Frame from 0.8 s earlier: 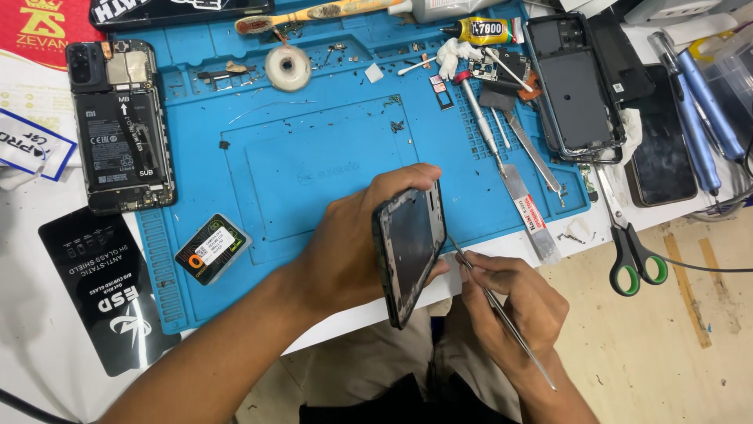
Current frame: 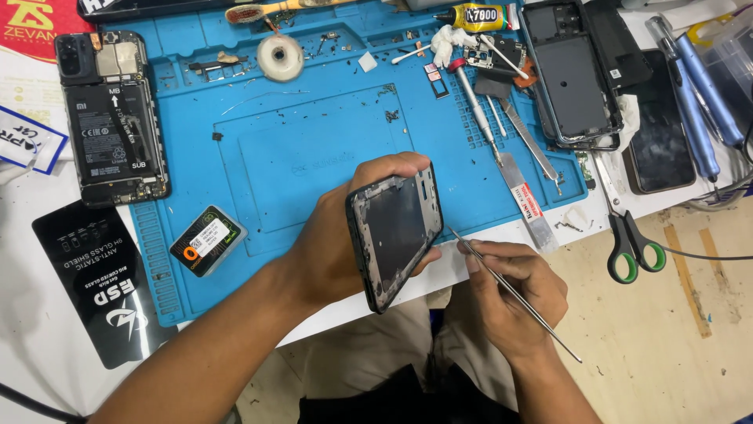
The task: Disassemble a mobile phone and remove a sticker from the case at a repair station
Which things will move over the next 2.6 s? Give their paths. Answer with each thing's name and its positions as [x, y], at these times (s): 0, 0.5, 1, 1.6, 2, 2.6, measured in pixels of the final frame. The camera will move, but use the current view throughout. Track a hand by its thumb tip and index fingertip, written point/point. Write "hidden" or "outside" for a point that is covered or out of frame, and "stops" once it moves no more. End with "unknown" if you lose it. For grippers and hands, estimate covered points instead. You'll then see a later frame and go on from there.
black phone frame: [395, 236] [390, 219] [386, 210] [392, 229] [399, 235] [388, 209]
thin metal scraping tool: [515, 294] [496, 299] [496, 279] [513, 293] [514, 293] [498, 279]
right hand: [475, 258]/[491, 269] [463, 256]/[475, 270] [464, 238]/[473, 249] [471, 256]/[488, 268] [473, 255]/[491, 270] [465, 238]/[473, 250]

